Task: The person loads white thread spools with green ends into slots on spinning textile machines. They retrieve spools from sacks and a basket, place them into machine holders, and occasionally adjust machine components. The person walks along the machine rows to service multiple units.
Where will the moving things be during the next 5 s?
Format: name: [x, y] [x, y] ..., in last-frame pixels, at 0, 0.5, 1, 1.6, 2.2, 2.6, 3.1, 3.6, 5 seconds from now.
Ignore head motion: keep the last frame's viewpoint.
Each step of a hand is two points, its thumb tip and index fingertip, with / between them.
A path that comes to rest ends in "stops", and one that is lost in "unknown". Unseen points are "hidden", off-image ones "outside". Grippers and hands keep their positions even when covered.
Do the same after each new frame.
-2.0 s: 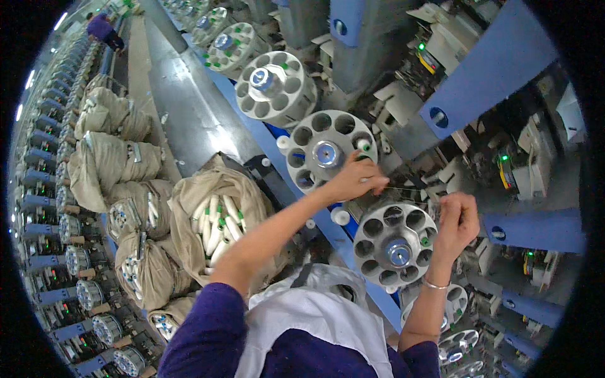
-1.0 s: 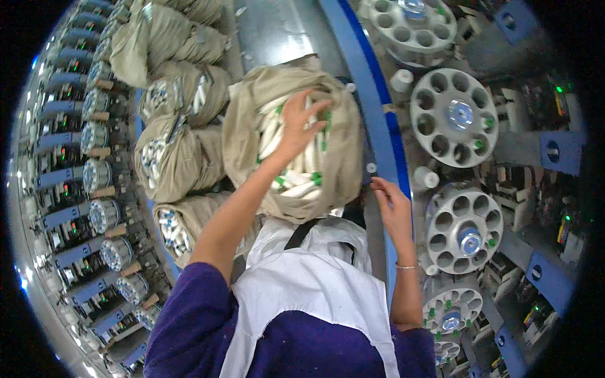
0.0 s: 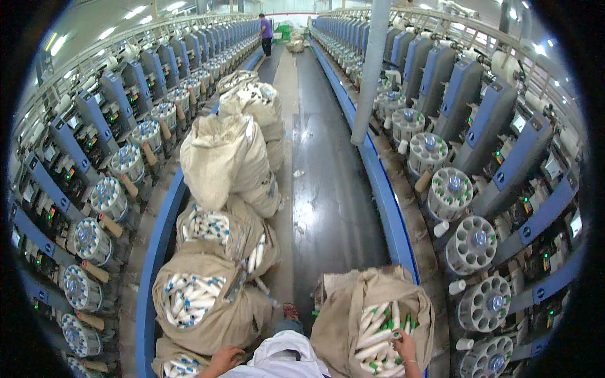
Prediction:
white thread spool with green tip: [395, 321] [336, 227] [318, 111] [314, 72] [311, 59] [295, 47] [307, 47] [295, 48] hidden
left hand: [237, 357]/[240, 354] [315, 206]/[319, 210] [311, 98]/[316, 101] [306, 68]/[309, 70] [305, 56]/[308, 58] [298, 49]/[299, 47] [307, 49]/[308, 47] [296, 47]/[295, 48] [315, 41]/[316, 41]
right hand: [393, 342]/[396, 333] [348, 213]/[334, 227] [330, 125]/[328, 131] [336, 76]/[335, 78] [347, 67]/[346, 68] [312, 57]/[312, 59] [320, 51]/[321, 53] [309, 43]/[309, 44] [328, 45]/[329, 45]

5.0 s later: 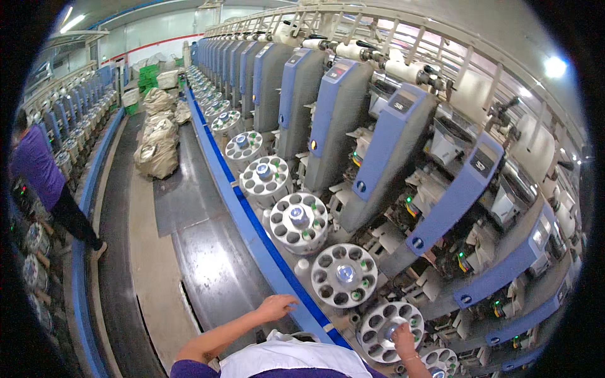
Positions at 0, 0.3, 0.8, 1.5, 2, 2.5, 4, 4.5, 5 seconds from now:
small white yarn cone: [313, 43] [313, 43] [313, 43] [339, 41] [352, 44] [360, 46] [360, 43] stops
left hand: [295, 309]/[299, 304] [267, 261]/[273, 257] [209, 183]/[213, 180] [348, 53]/[349, 43] [350, 59]/[354, 55] [359, 45]/[361, 43] [350, 39]/[349, 40] [339, 34]/[342, 36] [352, 34]/[351, 36]
right hand: [393, 338]/[395, 332] [362, 290]/[365, 280] [288, 150]/[288, 142] [328, 115]/[328, 106] [326, 114]/[326, 108] [328, 115]/[327, 110] [329, 111]/[328, 105] stops

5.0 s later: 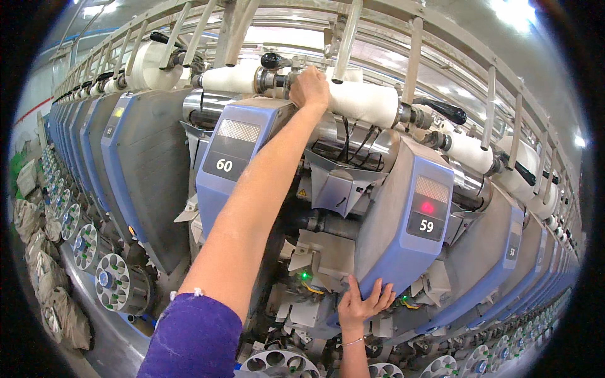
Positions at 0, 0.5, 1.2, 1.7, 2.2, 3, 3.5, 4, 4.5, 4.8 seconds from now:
empty brown cardboard cone: hidden hidden hidden hidden hidden hidden [112, 294] [93, 285] [103, 258] [122, 241]
left hand: [320, 76]/[315, 79] [316, 73]/[312, 78] [323, 82]/[321, 83] [346, 103]/[343, 105] [350, 104]/[355, 98] [147, 325]/[144, 314] [97, 293]/[104, 285] [93, 268]/[100, 265] [106, 243]/[113, 244] [123, 216]/[138, 223]
right hand: [353, 285]/[349, 277] [354, 284]/[350, 276] [354, 286]/[349, 276] [355, 284]/[351, 275] [348, 294]/[346, 283] [321, 318]/[335, 311] [162, 292]/[169, 281] [113, 235]/[128, 224] [139, 228]/[144, 228] [126, 257]/[126, 259]

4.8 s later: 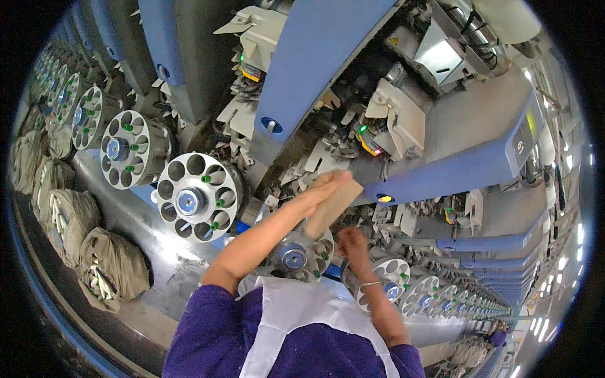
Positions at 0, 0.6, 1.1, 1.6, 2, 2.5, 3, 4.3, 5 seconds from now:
empty brown cardboard cone: [333, 207] [366, 179] [482, 68] hidden hidden hidden hidden hidden hidden
large full white yarn cone: [507, 17] [507, 17] [507, 17] outside hidden hidden hidden hidden hidden
left hand: [344, 172]/[342, 168] [377, 203]/[378, 158] [497, 89]/[481, 44] [503, 17]/outside outside [379, 185]/[379, 178] [377, 214]/[378, 203] [450, 334]/[448, 334] [459, 325]/[457, 323]
right hand: [341, 229]/[340, 231] [395, 175]/[395, 165] unknown

